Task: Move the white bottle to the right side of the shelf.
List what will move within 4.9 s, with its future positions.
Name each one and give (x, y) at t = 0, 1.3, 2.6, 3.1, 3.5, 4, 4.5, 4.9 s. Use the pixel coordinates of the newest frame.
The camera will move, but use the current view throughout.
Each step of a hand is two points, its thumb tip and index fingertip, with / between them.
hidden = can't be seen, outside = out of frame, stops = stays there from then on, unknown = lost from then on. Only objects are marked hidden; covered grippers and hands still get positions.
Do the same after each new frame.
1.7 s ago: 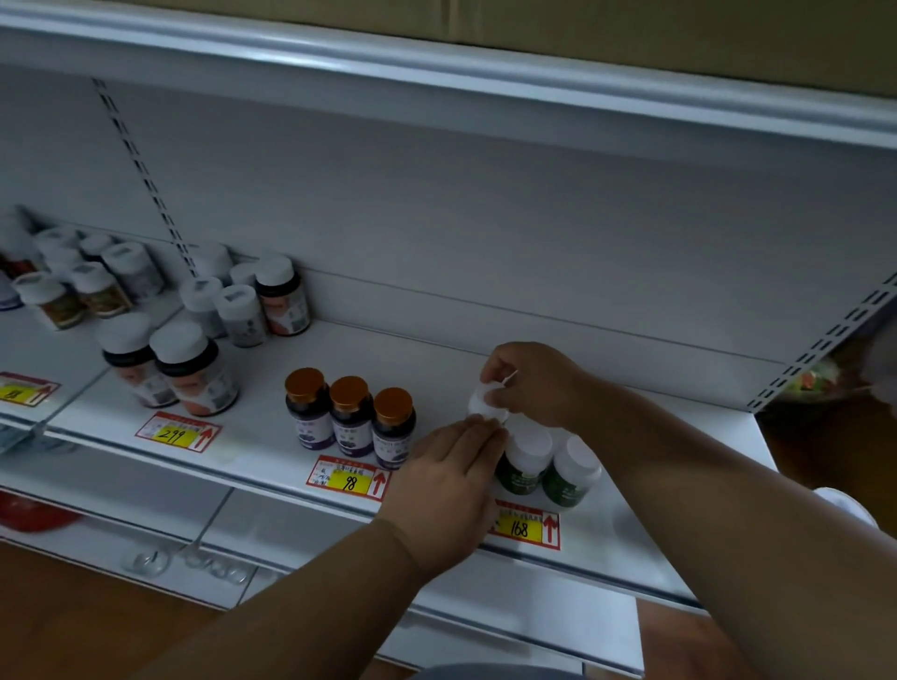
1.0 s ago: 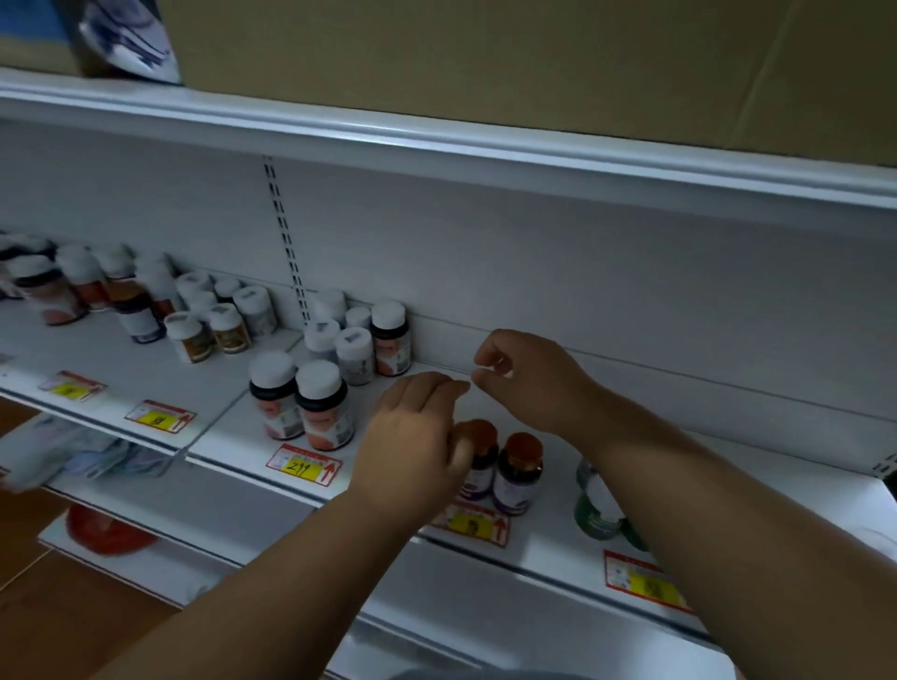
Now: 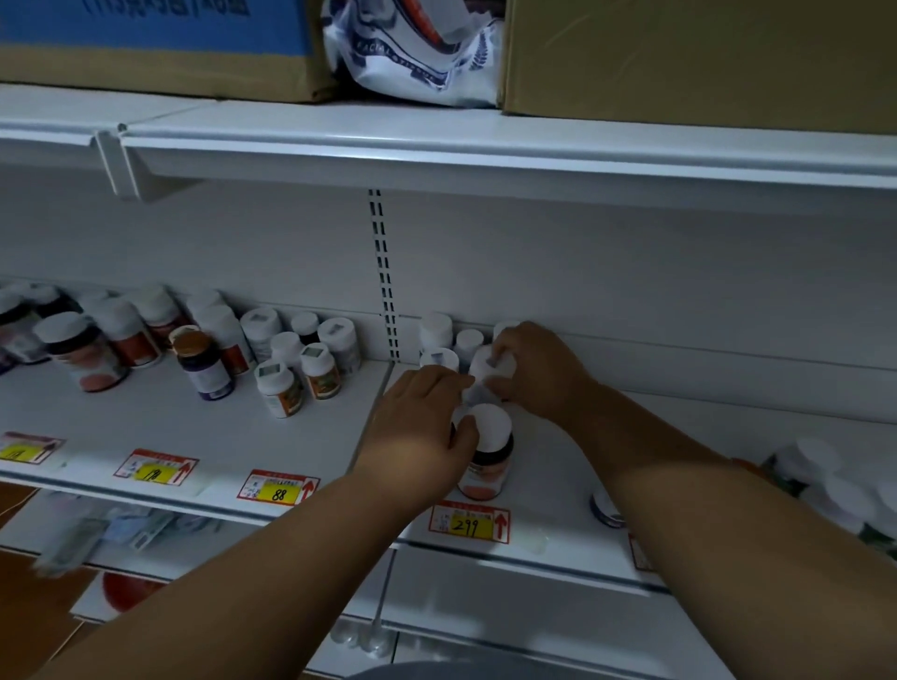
white bottle with grey print: (489, 373) outside outside stops
white bottle with grey print: (439, 363) (439, 363) (439, 363) (439, 363) (439, 363) (435, 369) (505, 402) outside
left hand: (466, 420)/(463, 384) outside outside (710, 544)/(704, 497) (508, 457)/(500, 417) (392, 419)/(391, 387) (474, 423)/(474, 376) (876, 633)/(815, 524)
right hand: (489, 380)/(497, 355) outside outside (738, 461)/(730, 442) (471, 366)/(462, 349) (432, 369)/(442, 362) (522, 372)/(525, 369) outside

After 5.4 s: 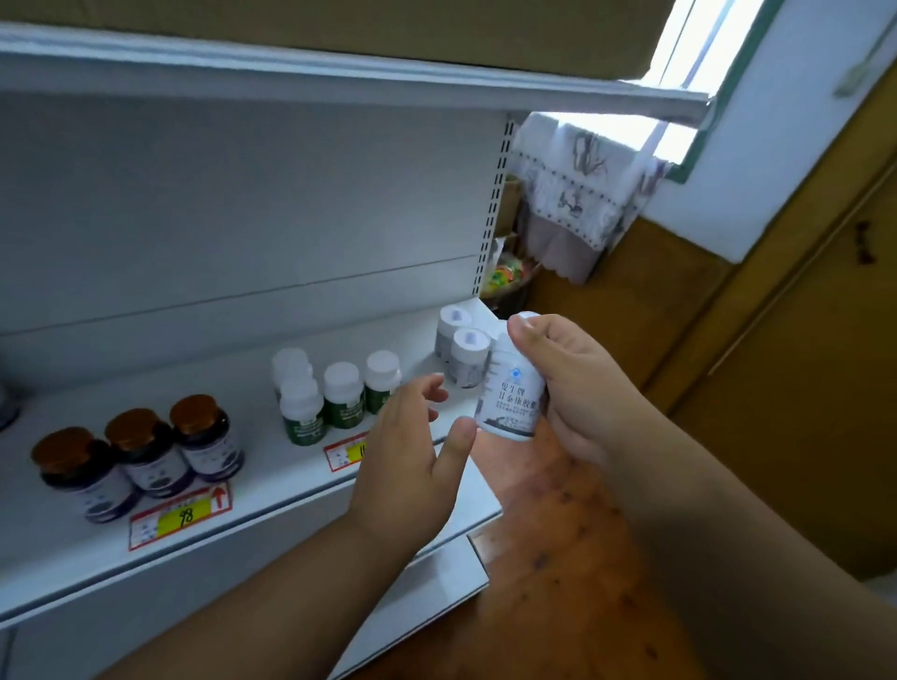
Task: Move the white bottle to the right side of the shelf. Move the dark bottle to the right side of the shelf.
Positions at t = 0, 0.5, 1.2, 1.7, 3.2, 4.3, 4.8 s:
white bottle with grey print: (513, 380) (514, 263) (482, 312) (480, 307) hidden hidden hidden
left hand: (464, 418)/(447, 374) (520, 316)/(478, 278) (514, 318)/(454, 294) (472, 313)/(435, 302) outside outside outside
right hand: (507, 321)/(498, 337) (501, 243)/(518, 230) (476, 303)/(472, 304) (454, 273)/(449, 275) outside outside outside

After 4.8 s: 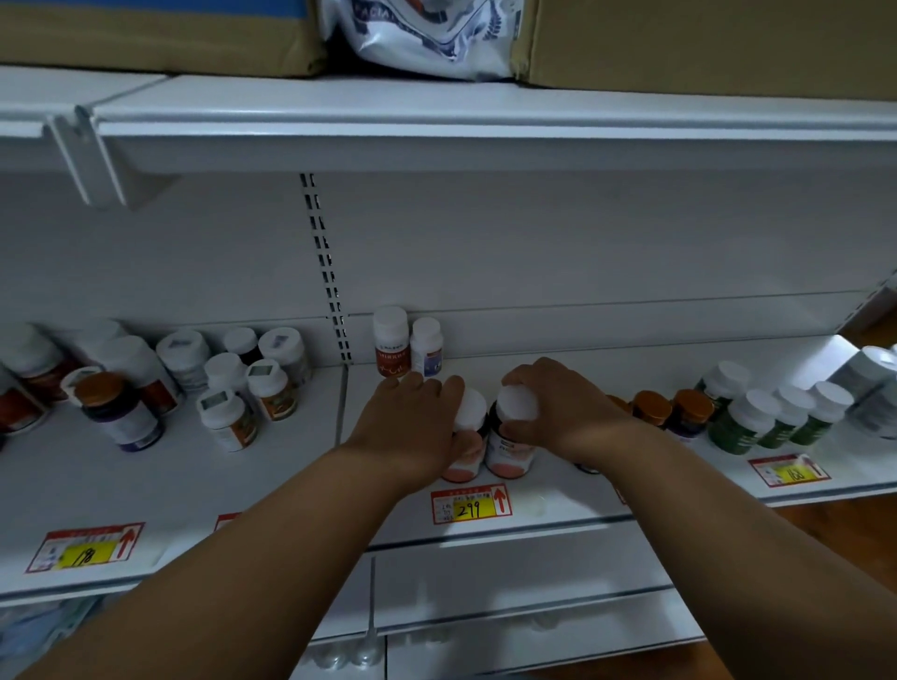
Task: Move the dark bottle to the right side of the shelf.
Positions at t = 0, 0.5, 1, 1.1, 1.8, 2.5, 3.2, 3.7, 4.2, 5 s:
small white bottle with blue label: (428, 346) (428, 347) (430, 346) (432, 343) (237, 497) outside outside outside outside outside
left hand: (476, 426)/(458, 376) (484, 426)/(458, 382) (431, 374)/(413, 348) (418, 364)/(387, 337) (239, 563)/(194, 496) outside outside outside outside (269, 396)/(268, 382)
right hand: (498, 424)/(500, 381) (437, 326)/(435, 309) (427, 329)/(436, 309) (431, 309)/(440, 291) (177, 479)/(199, 459) outside outside outside outside (366, 341)/(382, 299)

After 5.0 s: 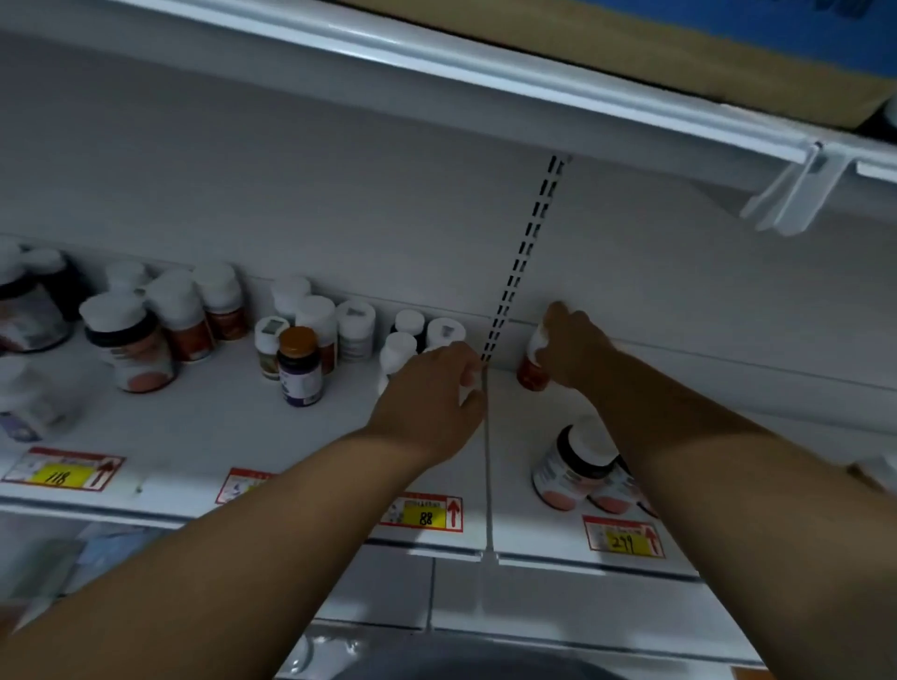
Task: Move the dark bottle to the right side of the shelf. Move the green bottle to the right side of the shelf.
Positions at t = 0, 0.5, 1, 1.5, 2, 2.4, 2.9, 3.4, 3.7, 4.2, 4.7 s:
white bottle with red label: (537, 359) (496, 350) (318, 401) (251, 418) (235, 415) stops
small white bottle with orange-green label: (397, 395) (397, 395) (397, 395) (397, 395) (397, 395) (409, 381) (370, 425) (354, 473) (276, 457) (398, 447) (420, 437)
left hand: (478, 389)/(477, 375) (452, 402)/(429, 367) (258, 427)/(256, 384) (202, 450)/(204, 409) (206, 472)/(209, 448) (319, 449)/(325, 424) (333, 457)/(328, 394) (307, 500)/(322, 430) (240, 508)/(244, 448) (342, 526)/(318, 464) (361, 528)/(339, 468)
right hand: (536, 351)/(553, 313) (501, 307)/(517, 301) (289, 339)/(308, 333) (220, 408)/(238, 372) (260, 398)/(279, 370) (382, 400)/(393, 382) (346, 360)/(394, 403) (333, 384)/(363, 418) (230, 365)/(263, 395) (367, 383)/(396, 407) (433, 410)/(439, 411)

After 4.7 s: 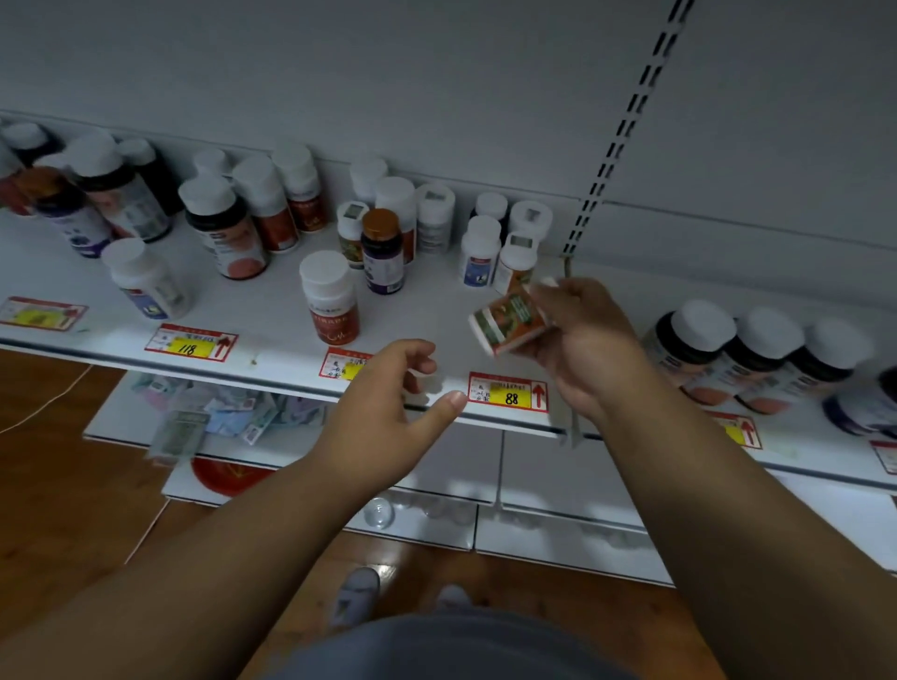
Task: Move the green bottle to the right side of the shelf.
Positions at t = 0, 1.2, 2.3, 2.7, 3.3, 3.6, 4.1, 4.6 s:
small white bottle with orange-green label: (510, 321) (428, 335) (209, 329) (485, 338) (474, 333) stops
small white bottle with orange-green label: (516, 262) (516, 262) (516, 262) (516, 262) (516, 262) (513, 267) (544, 286) (521, 337)
left hand: (462, 396)/(435, 344) (439, 371)/(415, 322) (215, 383)/(217, 329) (452, 394)/(443, 331) (459, 362)/(449, 306) (462, 342)/(473, 280) (476, 348)/(486, 315) (471, 344)/(484, 310)
right hand: (528, 291)/(531, 294) (432, 294)/(425, 285) (225, 319)/(217, 293) (485, 334)/(493, 313) (498, 276)/(505, 274) (513, 255)/(528, 245) (559, 233)/(562, 256) (498, 338)/(540, 323)

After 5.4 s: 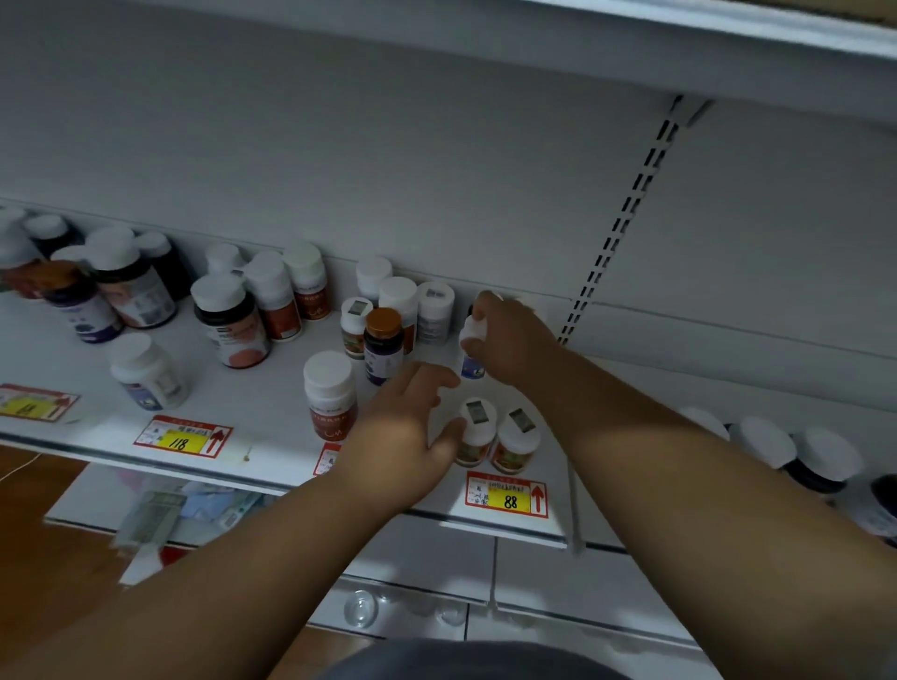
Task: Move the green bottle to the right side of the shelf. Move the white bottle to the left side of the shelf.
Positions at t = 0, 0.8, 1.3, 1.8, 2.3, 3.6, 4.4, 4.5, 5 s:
small white bottle with blue label: (474, 348) (215, 346) (220, 386) (221, 382) (211, 362) (211, 362) (211, 362) (211, 362) hidden
white bottle with gold-trimmed label: (520, 324) (520, 324) (520, 324) (520, 324) hidden (723, 520) (382, 498) (224, 489) outside
left hand: (461, 422)/(455, 383) (106, 363)/(152, 308) (89, 386)/(120, 353) (105, 371)/(98, 362) (243, 332)/(245, 312) (696, 547)/(726, 572) (368, 641)/(373, 577) (146, 611)/(183, 553) outside
right hand: (467, 336)/(479, 319) (146, 297)/(195, 287) (163, 374)/(187, 352) (152, 374)/(178, 345) (428, 285)/(439, 275) (824, 537)/(798, 488) (349, 521)/(359, 513) (135, 510)/(137, 497) outside

